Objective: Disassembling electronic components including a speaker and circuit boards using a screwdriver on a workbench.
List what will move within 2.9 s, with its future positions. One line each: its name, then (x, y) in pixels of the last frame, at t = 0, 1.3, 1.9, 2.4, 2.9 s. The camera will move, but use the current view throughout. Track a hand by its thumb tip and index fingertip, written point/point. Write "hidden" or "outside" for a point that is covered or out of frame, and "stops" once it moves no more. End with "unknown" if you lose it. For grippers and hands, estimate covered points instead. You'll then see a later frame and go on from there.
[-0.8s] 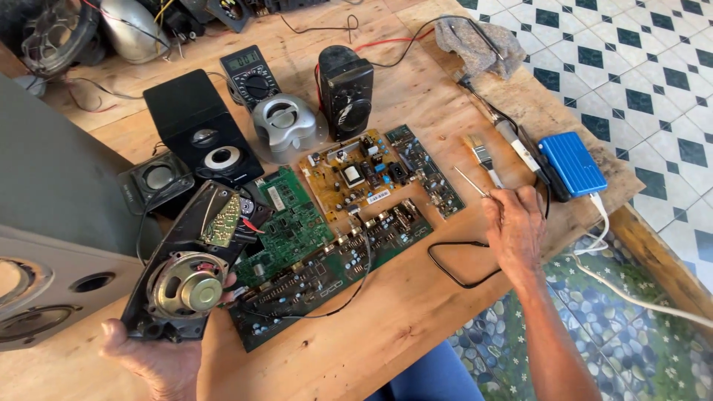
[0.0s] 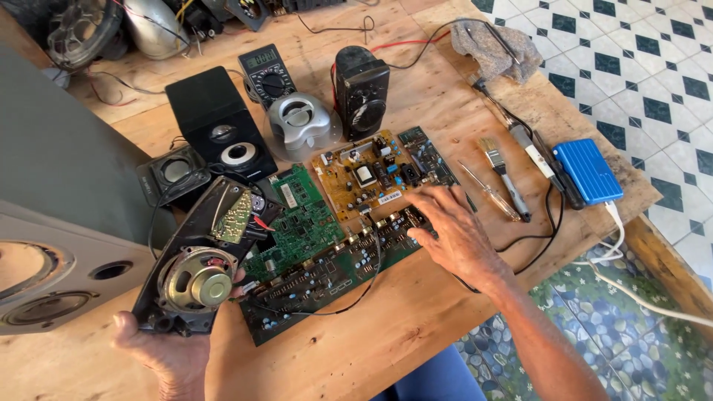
speaker driver in black plastic housing: (198, 262) (197, 258) (188, 264) (184, 261) (166, 267)
long dark green circuit board: (341, 268) (339, 272) (330, 275) (321, 267) (313, 263)
left hand: (122, 311)/(196, 252) (121, 308)/(195, 250) (109, 317)/(180, 255) (106, 318)/(153, 261) (85, 330)/(157, 256)
right hand: (408, 231)/(404, 197) (407, 280)/(383, 221) (408, 262)/(385, 237) (396, 249)/(385, 238) (397, 246)/(389, 233)

